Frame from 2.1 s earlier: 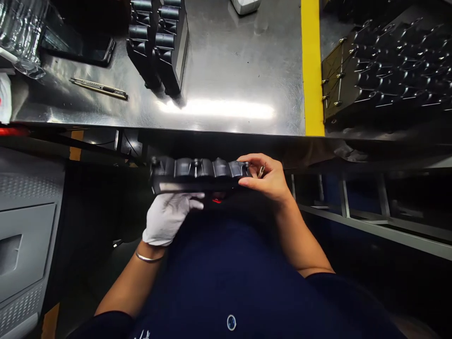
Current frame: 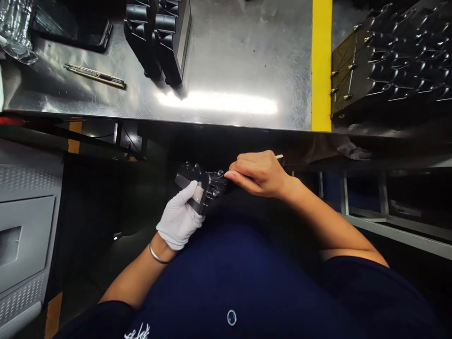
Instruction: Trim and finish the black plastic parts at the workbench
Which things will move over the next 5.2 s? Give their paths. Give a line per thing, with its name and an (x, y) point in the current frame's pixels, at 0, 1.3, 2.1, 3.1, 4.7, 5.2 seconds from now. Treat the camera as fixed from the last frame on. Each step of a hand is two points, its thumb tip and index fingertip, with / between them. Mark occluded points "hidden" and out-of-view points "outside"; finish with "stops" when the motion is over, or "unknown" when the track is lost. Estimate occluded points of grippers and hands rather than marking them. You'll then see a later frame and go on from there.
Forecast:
black plastic housing: (200, 187) (188, 178) (193, 180) (189, 181) hidden (164, 180)
slim metal trimming knife: (253, 166) (227, 163) (228, 175) (233, 178) (234, 165) (230, 189)
left hand: (193, 186)/(197, 173) (179, 179)/(180, 164) (186, 182)/(187, 169) (190, 185)/(190, 179) unknown
right hand: (228, 175)/(235, 180) (227, 161)/(221, 173) (225, 177)/(221, 184) (224, 169)/(219, 174) (233, 160)/(227, 168) (219, 187)/(219, 198)

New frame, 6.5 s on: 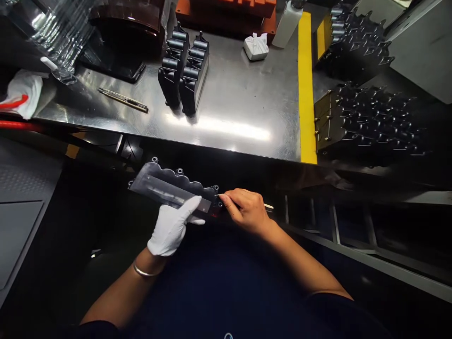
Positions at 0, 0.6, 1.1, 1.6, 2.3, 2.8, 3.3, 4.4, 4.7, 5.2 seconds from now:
black plastic housing: (175, 188) (198, 198) (199, 198) (216, 203) (213, 223) (215, 229) (214, 223) (210, 221) (213, 228) (210, 222)
slim metal trimming knife: (247, 202) (257, 196) (253, 201) (242, 211) (241, 209) (239, 196) (227, 207) (227, 210) (232, 222) (231, 219)
left hand: (199, 195)/(199, 189) (208, 200)/(211, 202) (207, 201)/(211, 201) (201, 193)/(211, 201) (211, 203)/(204, 215) (214, 209)/(206, 219) (209, 202)/(202, 214) stops
right hand: (222, 196)/(223, 202) (227, 213)/(236, 213) (229, 222)/(240, 224) (221, 223)/(217, 193) (227, 208)/(220, 208) (227, 198)/(224, 197) (226, 207)/(225, 216) (227, 210)/(226, 219) (231, 222)/(236, 236) (220, 236)/(235, 227)

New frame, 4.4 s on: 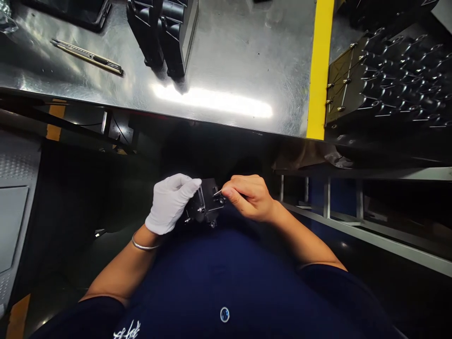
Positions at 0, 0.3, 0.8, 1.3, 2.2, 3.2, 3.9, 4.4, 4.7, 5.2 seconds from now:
black plastic housing: (206, 202) (209, 209) (205, 204) (204, 193) (204, 188) (203, 189) (209, 190) (208, 189) (206, 165) (203, 97)
slim metal trimming knife: (224, 191) (229, 204) (228, 200) (226, 189) (227, 183) (241, 182) (244, 187) (246, 192) (224, 192) (310, 171)
left hand: (199, 179)/(193, 191) (204, 184)/(196, 195) (202, 182)/(195, 193) (196, 169)/(191, 191) (197, 165)/(194, 185) (197, 165)/(198, 182) (198, 167)/(194, 182) (194, 166)/(192, 182) (176, 147)/(191, 148) (190, 153)/(199, 162)
right hand: (224, 191)/(222, 200) (228, 204)/(233, 217) (216, 218)/(232, 207) (213, 201)/(226, 192) (229, 184)/(227, 192) (223, 179)/(222, 184) (236, 202)/(231, 210) (217, 212)/(237, 203) (209, 192)/(217, 163) unknown

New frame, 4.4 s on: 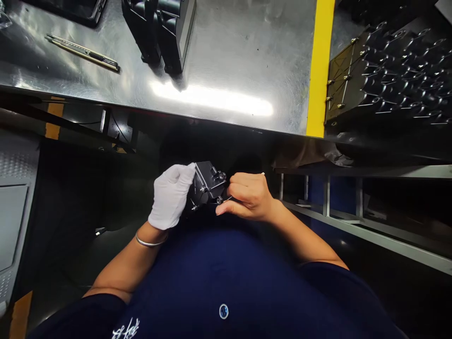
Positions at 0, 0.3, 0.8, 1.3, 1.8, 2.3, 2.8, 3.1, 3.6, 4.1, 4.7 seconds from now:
black plastic housing: (206, 186) (204, 163) (201, 94) (196, 7) stops
black plastic housing: (343, 80) (343, 80) (343, 80) (343, 80) (341, 78) (214, 124) (211, 148) stops
slim metal trimming knife: (244, 189) (222, 190) (308, 168) (414, 141) (365, 137) (244, 158) (271, 116) (269, 111) (271, 115) (269, 113) (263, 130)
left hand: (191, 163)/(190, 180) (173, 145)/(189, 146) (188, 150)/(197, 159) unknown
right hand: (214, 210)/(235, 201) (207, 190)/(215, 161) unknown

